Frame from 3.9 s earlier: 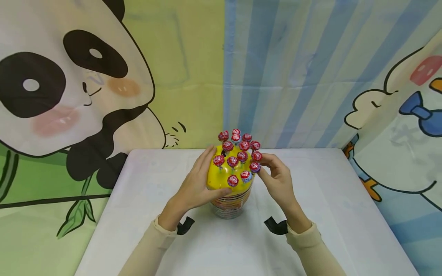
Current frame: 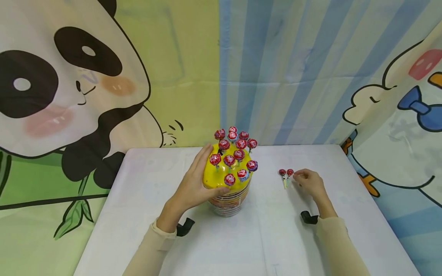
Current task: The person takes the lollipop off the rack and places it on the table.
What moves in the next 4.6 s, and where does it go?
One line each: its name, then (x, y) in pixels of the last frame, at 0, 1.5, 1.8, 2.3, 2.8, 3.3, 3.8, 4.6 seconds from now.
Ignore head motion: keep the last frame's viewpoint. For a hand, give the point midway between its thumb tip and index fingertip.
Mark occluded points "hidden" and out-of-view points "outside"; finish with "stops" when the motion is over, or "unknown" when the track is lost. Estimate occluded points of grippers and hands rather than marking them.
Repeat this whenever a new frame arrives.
purple lollipop: (253, 166) (252, 166) (251, 166) (257, 162) (278, 159) (299, 160) (299, 173) (295, 172)
right hand: (293, 175) (249, 174) (249, 173) (252, 170) (274, 168) (297, 167) (298, 179) (296, 179)

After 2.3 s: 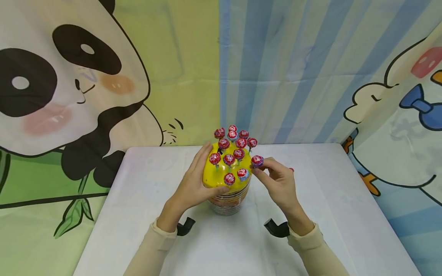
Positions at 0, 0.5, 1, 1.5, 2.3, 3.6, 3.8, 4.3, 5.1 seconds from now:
purple lollipop: (257, 162) (279, 158) (299, 159) (299, 172) (295, 171) stops
blue lollipop: (243, 174) (243, 174) (243, 174) (243, 174) (243, 174) (243, 174) (243, 174) (242, 174) (264, 161)
right hand: (252, 169) (274, 167) (297, 166) (298, 178) (296, 178) (250, 177) (244, 180) (242, 181) (261, 171)

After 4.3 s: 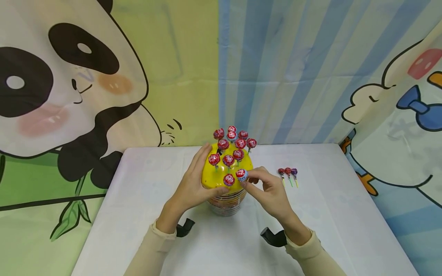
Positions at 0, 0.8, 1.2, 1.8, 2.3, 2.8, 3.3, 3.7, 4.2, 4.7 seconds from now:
blue lollipop: (242, 175) (265, 162) (285, 159) (303, 168) (300, 171) stops
right hand: (241, 182) (261, 172) (283, 169) (303, 175) (303, 178) (304, 176) (287, 162) (264, 168) (234, 185) (229, 187)

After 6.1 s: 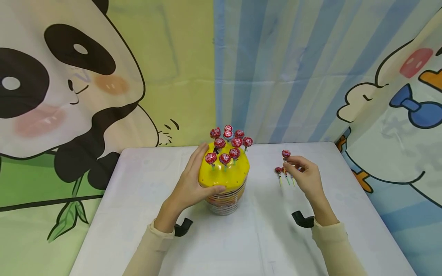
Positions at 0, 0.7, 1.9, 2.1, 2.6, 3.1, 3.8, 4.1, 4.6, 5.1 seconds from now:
red lollipop: (286, 155) (305, 165) (303, 169) stops
red lollipop: (247, 142) (247, 142) (247, 142) (247, 142) (247, 142) (247, 142) (248, 141) (257, 136) (286, 144) (313, 157)
right hand: (284, 164) (306, 172) (305, 172) (300, 163) (266, 152) (245, 150) (244, 149) (252, 145) (284, 153) (312, 164)

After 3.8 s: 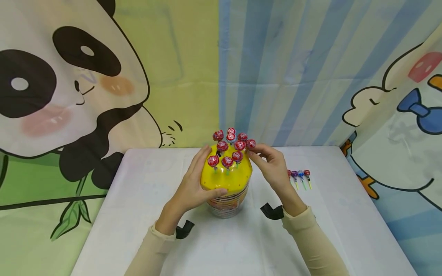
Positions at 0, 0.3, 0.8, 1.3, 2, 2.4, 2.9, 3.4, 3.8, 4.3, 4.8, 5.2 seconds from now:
red lollipop: (251, 144) (260, 139) (290, 148) (317, 161) (314, 172) stops
red lollipop: (237, 156) (237, 156) (237, 156) (237, 156) (237, 156) (237, 156) (237, 156) (237, 156) (237, 156) (237, 157) (237, 156) (261, 152)
right hand: (247, 152) (255, 148) (287, 157) (316, 168) (316, 179) (315, 179) (315, 169) (279, 159) (246, 164) (238, 164) (238, 162) (258, 161)

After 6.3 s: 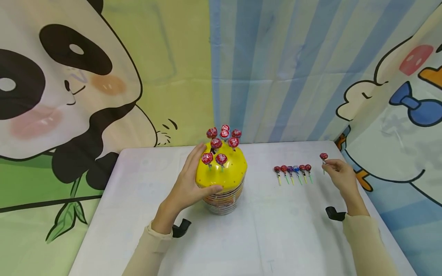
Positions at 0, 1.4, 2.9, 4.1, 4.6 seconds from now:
red lollipop: (324, 157) (314, 168) stops
red lollipop: (221, 159) (221, 159) (222, 159) (275, 167) (285, 185)
right hand: (323, 163) (319, 173) (222, 169) (272, 178) (285, 194)

